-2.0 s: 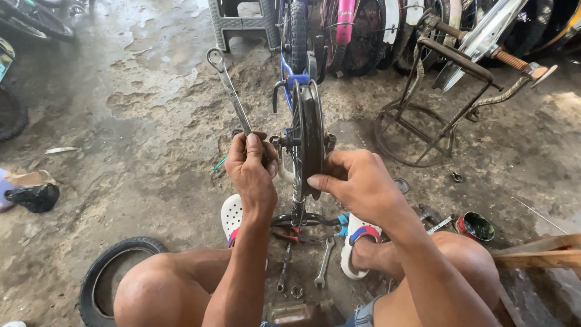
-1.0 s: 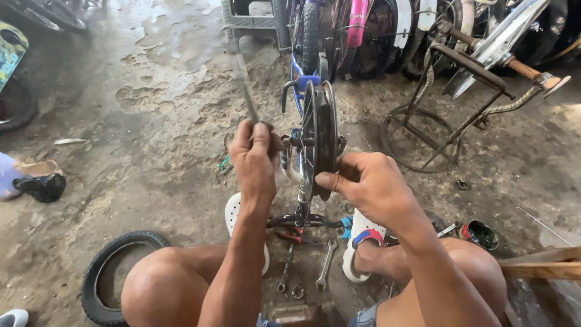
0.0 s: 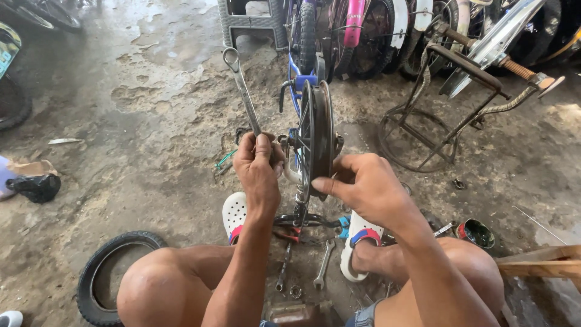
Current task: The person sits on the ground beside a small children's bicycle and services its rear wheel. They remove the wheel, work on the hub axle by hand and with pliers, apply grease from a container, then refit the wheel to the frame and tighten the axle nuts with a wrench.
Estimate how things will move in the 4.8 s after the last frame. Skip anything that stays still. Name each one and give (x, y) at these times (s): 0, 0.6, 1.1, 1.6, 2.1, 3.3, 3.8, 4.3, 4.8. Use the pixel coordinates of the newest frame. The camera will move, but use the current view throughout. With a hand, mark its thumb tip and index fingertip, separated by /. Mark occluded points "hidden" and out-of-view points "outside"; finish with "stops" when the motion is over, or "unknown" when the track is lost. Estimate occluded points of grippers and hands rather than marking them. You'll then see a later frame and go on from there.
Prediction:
silver combination wrench: (249, 104) (240, 195) (299, 255) (298, 249) stops
small black spoked bicycle wheel without tire: (316, 141) (318, 141) (318, 144) (322, 142) (322, 139) (328, 140) stops
left hand: (261, 134)/(272, 139) (268, 188)/(271, 182) (286, 238)/(283, 235) (311, 173)/(303, 154) (312, 114)/(316, 111) (319, 129)/(324, 124) (289, 129)/(300, 118) (271, 137)/(276, 133) (232, 105)/(183, 74)
right hand: (321, 186)/(326, 175) (329, 158)/(338, 142) (325, 163)/(329, 163) (353, 137)/(349, 147) (339, 132)/(330, 121) (351, 122)/(342, 115) (356, 130)/(353, 129) (351, 134)/(347, 111) (358, 127)/(358, 113)

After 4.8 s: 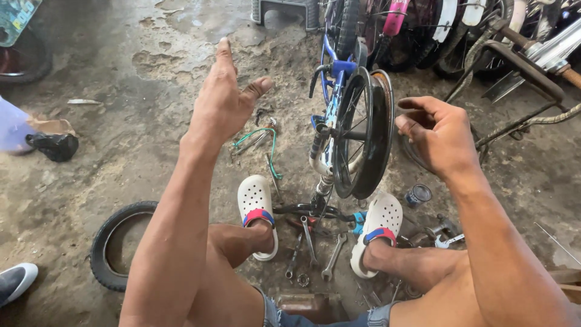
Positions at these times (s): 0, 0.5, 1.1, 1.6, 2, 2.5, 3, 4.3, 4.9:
left hand: (266, 83)/(219, 42) (266, 107)/(258, 95) (266, 112)/(261, 102) (265, 116)/(259, 104) (264, 118)/(258, 107) (265, 120)/(259, 110) (264, 127)/(258, 113) (347, 162)/(331, 176) (338, 159)/(345, 161)
right hand: (399, 122)/(401, 107) (398, 122)/(390, 126) (358, 190)/(359, 180) (358, 189)/(359, 179) (358, 194)/(357, 181) (356, 197)/(358, 183) (357, 208)/(355, 188) (355, 167)/(347, 166) (349, 170)/(348, 167)

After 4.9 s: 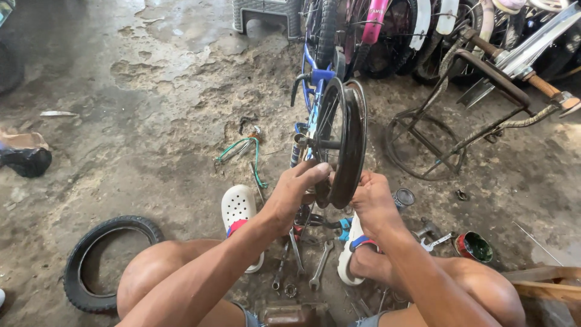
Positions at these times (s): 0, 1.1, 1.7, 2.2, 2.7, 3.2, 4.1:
left hand: (323, 169)/(330, 170) (324, 191)/(325, 177) (329, 174)/(324, 172) (334, 180)/(330, 191) (332, 182)/(330, 167) (326, 186)/(318, 174) (263, 114)/(263, 115)
right hand: (335, 179)/(333, 176) (339, 180)/(332, 178) (334, 182)/(328, 184) (328, 189)/(320, 191) (325, 190)/(323, 191) (327, 187)/(325, 190) (392, 139)/(395, 129)

